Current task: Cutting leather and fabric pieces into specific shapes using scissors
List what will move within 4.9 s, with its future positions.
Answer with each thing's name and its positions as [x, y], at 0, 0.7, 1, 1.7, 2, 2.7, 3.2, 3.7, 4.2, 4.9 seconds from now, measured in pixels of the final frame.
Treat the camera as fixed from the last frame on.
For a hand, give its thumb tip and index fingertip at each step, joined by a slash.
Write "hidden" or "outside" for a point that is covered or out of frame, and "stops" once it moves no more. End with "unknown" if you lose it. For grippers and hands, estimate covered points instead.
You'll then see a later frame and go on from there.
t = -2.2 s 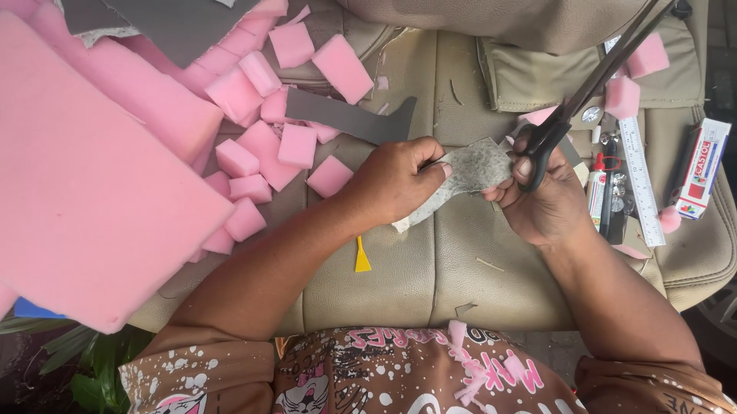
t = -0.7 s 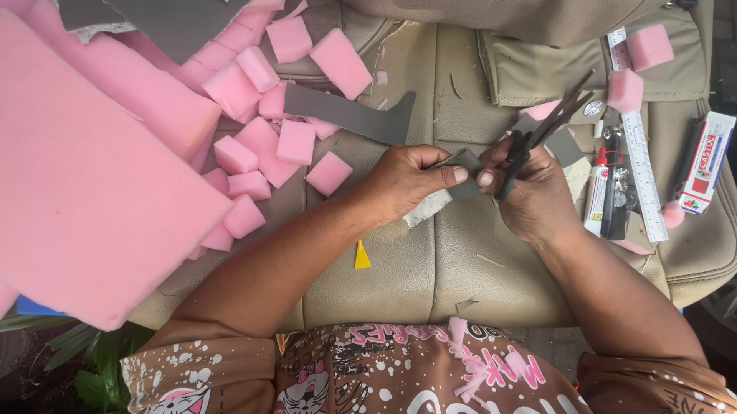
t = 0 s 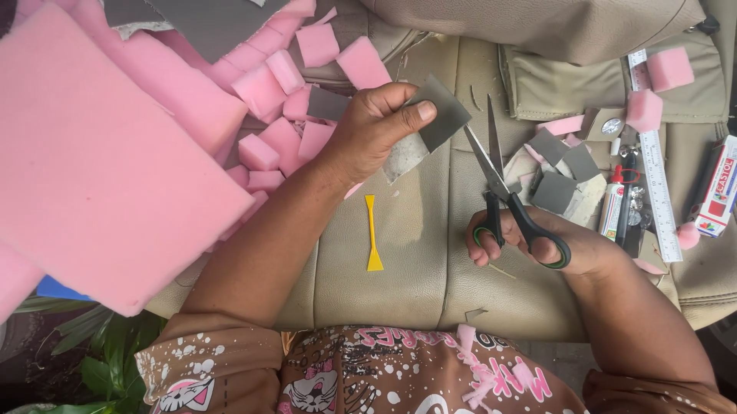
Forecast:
black-handled scissors: [502, 192] [489, 191] [486, 189] [487, 179] [497, 177] [632, 120] [538, 158] [549, 141] [554, 151] [536, 163]
short gray leather strip: [428, 124] [450, 161] [455, 166] [455, 168] [440, 134] [457, 175] [468, 200] [479, 170] [456, 154] [454, 151]
gray leather square: hidden hidden hidden hidden hidden [531, 149] [504, 149] stops
left hand: [431, 109]/[438, 115] [451, 153]/[453, 159] [464, 160]/[453, 170] [460, 158]/[461, 163] [433, 132]/[440, 136] [446, 165]/[446, 173] [466, 172]/[486, 186] [473, 173]/[476, 172] [465, 147]/[465, 144] [431, 112]/[459, 108]
right hand: [547, 250]/[496, 260] [541, 252]/[488, 262] [541, 249]/[486, 258] [516, 231]/[480, 240] [545, 235]/[496, 246] [548, 155]/[578, 138] [481, 199]/[481, 184] [499, 177]/[504, 169] [482, 192]/[484, 172] [488, 214]/[486, 194]

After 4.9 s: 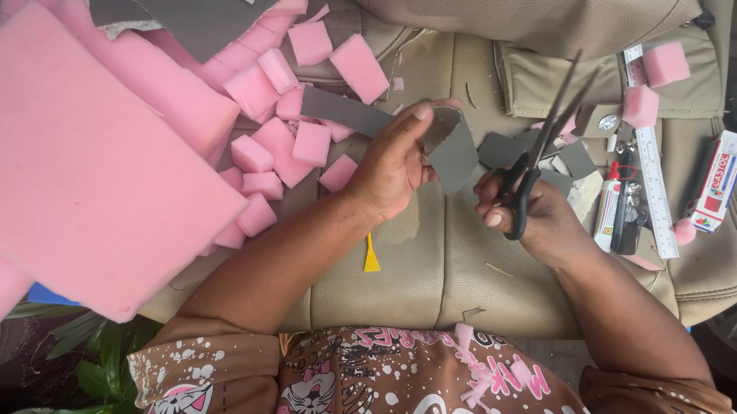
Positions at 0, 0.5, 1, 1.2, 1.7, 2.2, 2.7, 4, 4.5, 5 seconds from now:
black-handled scissors: [534, 161] [602, 137] [583, 158] [572, 155] [574, 159] [580, 158] [501, 177] [488, 183] stops
short gray leather strip: [451, 149] [497, 171] [476, 189] [472, 188] [472, 187] [473, 192] [428, 128] [452, 143] [465, 162] [465, 164]
left hand: [428, 110]/[456, 106] [475, 185]/[481, 168] [477, 173]/[477, 184] [467, 173]/[472, 182] [481, 176]/[478, 179] [475, 181]/[477, 172] [437, 118]/[435, 120] [459, 141]/[464, 144] [470, 160]/[475, 161] [472, 161]/[476, 162]
right hand: [486, 213]/[485, 193] [550, 167]/[505, 160] [486, 189]/[492, 181] [483, 189]/[491, 180] [482, 186]/[493, 178] [483, 178]/[494, 172] [495, 234]/[457, 229] [548, 241]/[490, 260] [550, 244]/[482, 257] [538, 235]/[490, 257]

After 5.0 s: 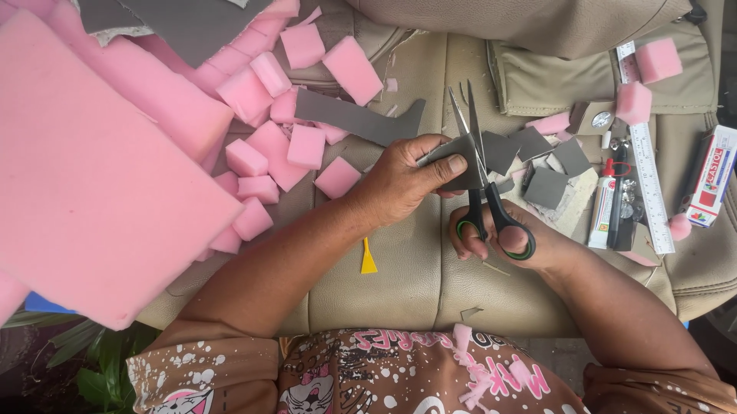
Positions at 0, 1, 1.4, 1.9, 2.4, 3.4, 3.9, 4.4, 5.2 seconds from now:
black-handled scissors: [484, 182] [615, 105] [523, 166] [491, 179] [523, 156] [519, 157] [475, 202] [480, 188] [482, 190]
short gray leather strip: [459, 163] [462, 168] [466, 179] [417, 117] [470, 182] [436, 136] [407, 104] [443, 141] [455, 167]
left hand: [465, 160]/[470, 161] [451, 162]/[460, 153] [465, 189]/[467, 157] [420, 123]/[412, 105] [472, 185]/[474, 165] [442, 132]/[440, 121] [411, 96]/[416, 80] [453, 141]/[455, 127] [464, 169]/[464, 158]
right hand: [533, 233]/[486, 255] [562, 149]/[570, 146] [479, 199]/[489, 193] [479, 232]/[477, 216] [463, 198]/[473, 182] [492, 218]/[474, 216] [505, 269]/[468, 272] [531, 250]/[477, 255] [528, 253]/[491, 258]

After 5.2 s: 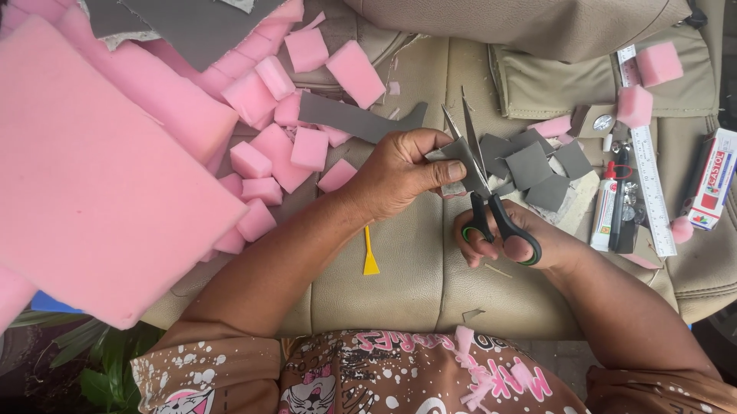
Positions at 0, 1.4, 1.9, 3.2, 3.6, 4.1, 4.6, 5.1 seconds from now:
black-handled scissors: [484, 191] [609, 125] [584, 162] [522, 177] [543, 167] [555, 171] [517, 178] [504, 184]
short gray leather strip: [457, 168] [556, 143] stops
L-shaped gray leather strip: [363, 122] [404, 132] [430, 125] [434, 119] [482, 189] [489, 198] [433, 106] [433, 138]
left hand: [467, 171]/[466, 160] [373, 139]/[389, 122] [416, 128]/[447, 123] [430, 136]/[386, 58] [451, 177]/[480, 122] [479, 181]/[480, 142] [418, 111]/[405, 127] [411, 114]/[423, 110]
right hand: [529, 254]/[493, 260] [602, 149]/[642, 177] [545, 197]/[549, 188] [496, 235]/[477, 207] [505, 221]/[496, 196] [489, 212]/[503, 209] [497, 240]/[490, 223] [478, 234]/[470, 198]

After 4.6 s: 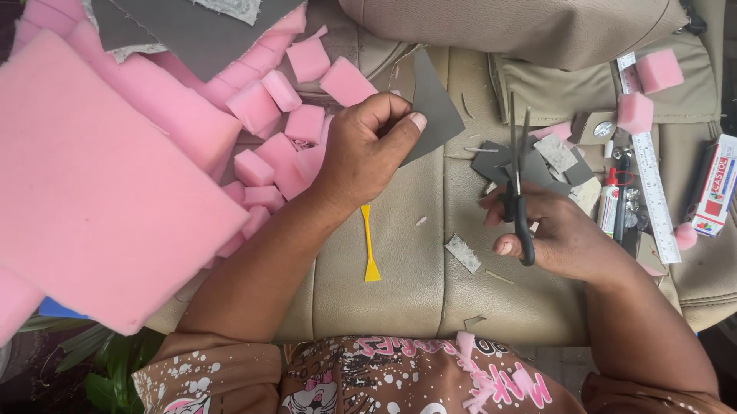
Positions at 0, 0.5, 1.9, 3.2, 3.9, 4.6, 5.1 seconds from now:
black-handled scissors: [517, 184] [505, 190] [473, 203] [485, 199] [472, 183] [470, 193] [469, 192]
L-shaped gray leather strip: [432, 115] [432, 147] [402, 89] [435, 138] [405, 103] [413, 105] [413, 105]
left hand: [418, 119]/[405, 135] [411, 122]/[423, 118] [438, 146]/[418, 99] [453, 185]/[436, 79] [438, 139]/[401, 52] [439, 150]/[408, 58] [437, 156]/[408, 59]
right hand: [498, 246]/[491, 229] [480, 240]/[471, 204] [471, 259]/[492, 257] [501, 261]/[471, 264] [486, 244]/[463, 229] [486, 259]/[475, 240] [483, 257]/[491, 243]

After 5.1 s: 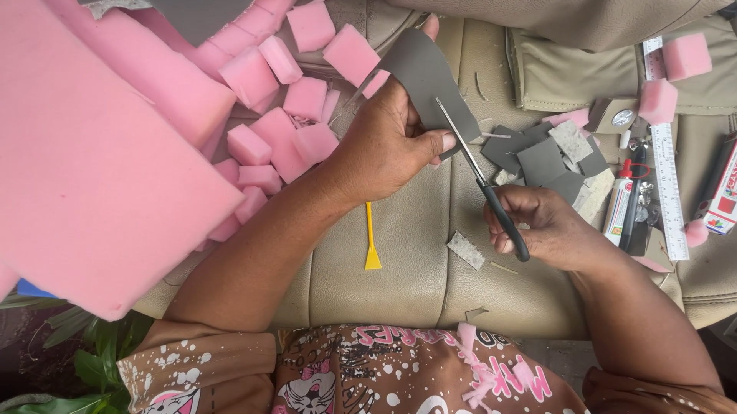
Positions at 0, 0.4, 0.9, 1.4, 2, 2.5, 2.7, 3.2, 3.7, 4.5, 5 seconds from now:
L-shaped gray leather strip: [428, 80] [430, 84] [435, 85] [431, 83] [430, 86] [437, 93] [442, 94] [436, 82] [434, 83] [444, 92] [455, 108]
left hand: [451, 139]/[426, 28] [456, 149]/[429, 32] [455, 135]/[432, 41] [454, 142]/[427, 42] [458, 149]/[430, 44] [466, 159]/[436, 42] [467, 153]/[447, 47] [461, 139]/[442, 103] [459, 146]/[439, 109] [462, 141]/[446, 130] [453, 126]/[452, 139]
right hand: [493, 249]/[500, 234] [493, 250]/[496, 231] [494, 240]/[499, 223] [513, 247]/[498, 226] [494, 244]/[499, 226] [497, 243]/[501, 227] [498, 240]/[493, 220] [506, 242]/[496, 225] [500, 242]/[500, 226] [485, 226]/[492, 217] [489, 232]/[483, 223]

